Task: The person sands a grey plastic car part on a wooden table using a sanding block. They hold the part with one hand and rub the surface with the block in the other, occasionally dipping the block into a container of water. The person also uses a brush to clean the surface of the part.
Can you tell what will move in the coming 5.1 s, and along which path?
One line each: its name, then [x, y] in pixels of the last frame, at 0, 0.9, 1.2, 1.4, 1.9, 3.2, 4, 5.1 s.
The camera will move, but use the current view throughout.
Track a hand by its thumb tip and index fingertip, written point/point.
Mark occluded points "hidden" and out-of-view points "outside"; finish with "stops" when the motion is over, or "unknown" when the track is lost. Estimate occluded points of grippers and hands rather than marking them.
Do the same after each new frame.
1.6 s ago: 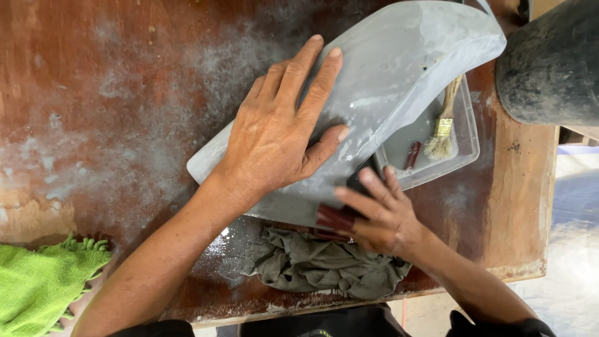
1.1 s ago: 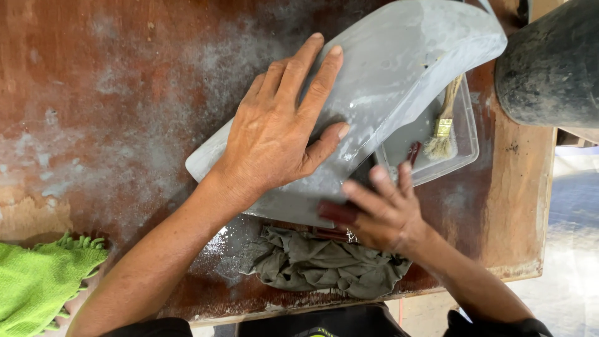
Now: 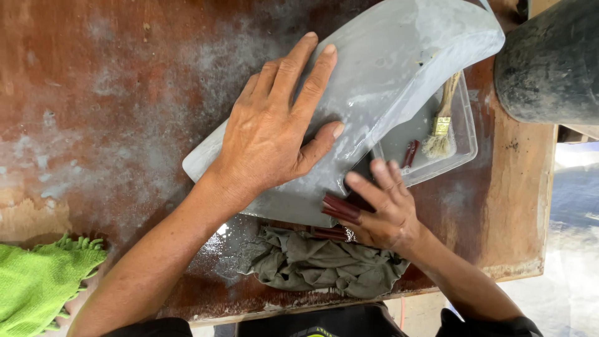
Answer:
grey plastic body panel with a notch: [362, 99] [360, 102] [360, 104] [361, 104] [360, 103] [358, 104] [360, 108] [354, 115]
maroon sanding block: [342, 209] [337, 217] [327, 227] [336, 213] [330, 216] [340, 195] [339, 184] [318, 229]
right hand: [337, 211]/[329, 205] [326, 208]/[320, 208] [329, 228]/[315, 224] [325, 206]/[320, 199] [325, 204]/[310, 210] [337, 194]/[327, 191] [335, 188]/[334, 184] [328, 237]/[314, 225]

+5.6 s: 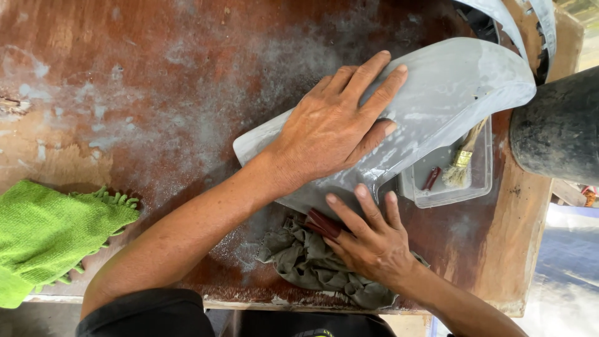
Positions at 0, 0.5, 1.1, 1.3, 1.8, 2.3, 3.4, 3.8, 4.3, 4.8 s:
grey plastic body panel with a notch: [406, 124] [408, 125] [408, 127] [408, 124] [414, 122] [417, 118] [410, 117] [410, 118] stops
maroon sanding block: [323, 225] [314, 221] [327, 229] [347, 234] [367, 244] [354, 234] [364, 224] [365, 221] [391, 210] [382, 209]
left hand: [390, 118]/[397, 70] [387, 115]/[397, 74] [387, 114]/[398, 74] [387, 114]/[398, 72] [386, 115]/[399, 71] [386, 116]/[398, 71] [385, 127]/[400, 72] [387, 126]/[400, 72] [390, 150]/[400, 74] [392, 146]/[407, 75]
right hand: [328, 235]/[338, 230] [317, 230]/[319, 218] [333, 234]/[322, 220] [354, 241]/[343, 228] [376, 253]/[372, 245] [356, 240]/[349, 225] [362, 236]/[362, 221] [363, 233]/[368, 221] [389, 224]/[383, 212] [379, 222]/[376, 216]

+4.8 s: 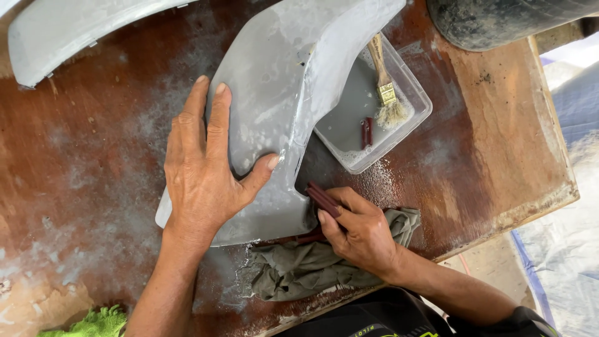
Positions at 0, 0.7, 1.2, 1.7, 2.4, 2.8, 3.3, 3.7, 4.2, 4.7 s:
grey plastic body panel with a notch: [272, 117] [270, 119] [267, 119] [267, 118] [268, 121] [266, 123] [265, 127] [262, 132] [264, 135] [264, 138]
maroon sanding block: [323, 199] [312, 202] [318, 178] [308, 163] [321, 120] [307, 138] [313, 120] [313, 117] [321, 100] [314, 99]
left hand: [278, 147]/[223, 90] [274, 148]/[221, 91] [267, 145]/[219, 92] [256, 142]/[220, 94] [245, 139]/[220, 96] [237, 138]/[218, 97] [235, 138]/[220, 100] [234, 138]/[211, 100] [213, 133]/[194, 105] [210, 135]/[196, 107]
right hand: [323, 214]/[321, 208] [312, 217]/[308, 206] [315, 194]/[312, 179] [304, 176]/[301, 158] [318, 129]/[311, 114] [307, 153]/[312, 142] [311, 130]/[314, 126] [311, 132]/[320, 130] [315, 114]/[320, 105] [311, 112]/[309, 111]

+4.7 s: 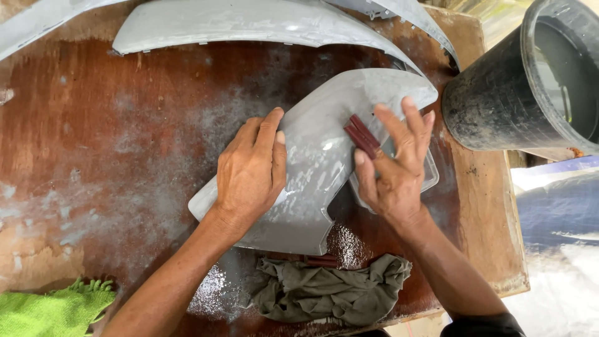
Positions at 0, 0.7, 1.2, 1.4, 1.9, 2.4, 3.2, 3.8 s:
maroon sanding block: [361, 136] [340, 152] [367, 113] [345, 129] [337, 129] [361, 97] [358, 88] [331, 94]
right hand: [357, 144]/[352, 144] [334, 161]/[345, 184] [364, 123]/[360, 140] [341, 139]/[334, 139] [335, 138]/[337, 155] [361, 104]/[354, 126] [354, 98]/[352, 119] [324, 109]/[328, 127]

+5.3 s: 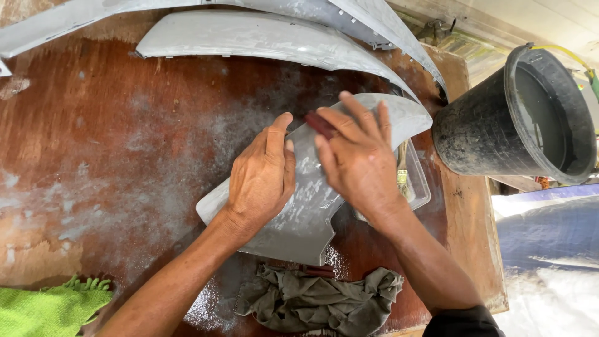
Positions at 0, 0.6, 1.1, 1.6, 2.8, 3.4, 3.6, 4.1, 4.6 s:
grey plastic body panel with a notch: [321, 168] [322, 168] [323, 166] [320, 164] [315, 165] [316, 164] [315, 165] [315, 162] [312, 159]
maroon sanding block: [320, 124] [364, 101] [388, 99] [362, 132] [343, 174] [363, 150] [362, 154] [433, 142] [404, 160]
left hand: [284, 146]/[282, 116] [285, 143]/[289, 115] [287, 142]/[291, 115] [289, 143]/[293, 115] [289, 142]/[292, 115] [287, 143]/[291, 115] [288, 143]/[291, 115] [299, 145]/[300, 117] [405, 210]/[404, 193]
right hand: [316, 138]/[317, 130] [359, 112]/[360, 125] [385, 108]/[375, 122] [359, 144]/[353, 142] [341, 184]/[332, 177] [361, 165]/[353, 155] [359, 170]/[350, 162] [428, 150]/[415, 154] [399, 171]/[406, 175]

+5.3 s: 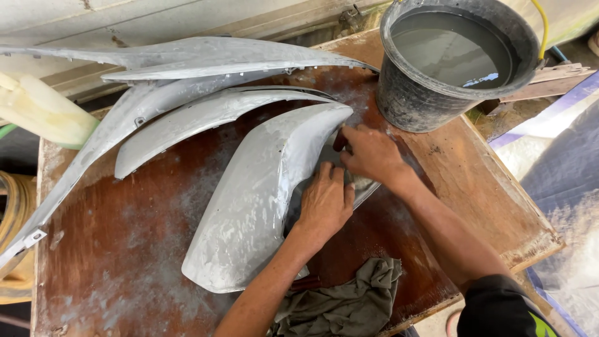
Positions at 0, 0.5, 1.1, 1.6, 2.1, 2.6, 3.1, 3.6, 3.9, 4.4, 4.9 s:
grey plastic body panel with a notch: [255, 192] [255, 192] [261, 196] [264, 196] [270, 196] [271, 196] [280, 198] [290, 192] stops
maroon sanding block: [341, 140] [369, 139] [267, 127] [329, 114] [352, 158] [325, 179] [284, 214] [283, 217] [297, 206] [288, 200] [286, 226]
wooden-handled paintbrush: [349, 152] [367, 149] [267, 124] [319, 119] [347, 159] [340, 165] stops
left hand: [350, 189]/[339, 178] [358, 183]/[355, 161] [232, 175]/[223, 153] [235, 179]/[226, 158] [243, 179]/[230, 158] [274, 200]/[251, 168] [241, 203]/[226, 177] [239, 208]/[224, 186] [238, 207]/[219, 189] [230, 210]/[219, 192] [235, 212]/[220, 194]
right hand: [344, 157]/[349, 143] [361, 153]/[362, 147] [261, 137]/[268, 131] [314, 124]/[317, 112] [347, 168]/[349, 163] [327, 189]/[323, 184] [284, 224]/[275, 208] [283, 234]/[273, 211] [295, 215]/[298, 214] [287, 210]/[286, 206] [286, 237]/[283, 228]

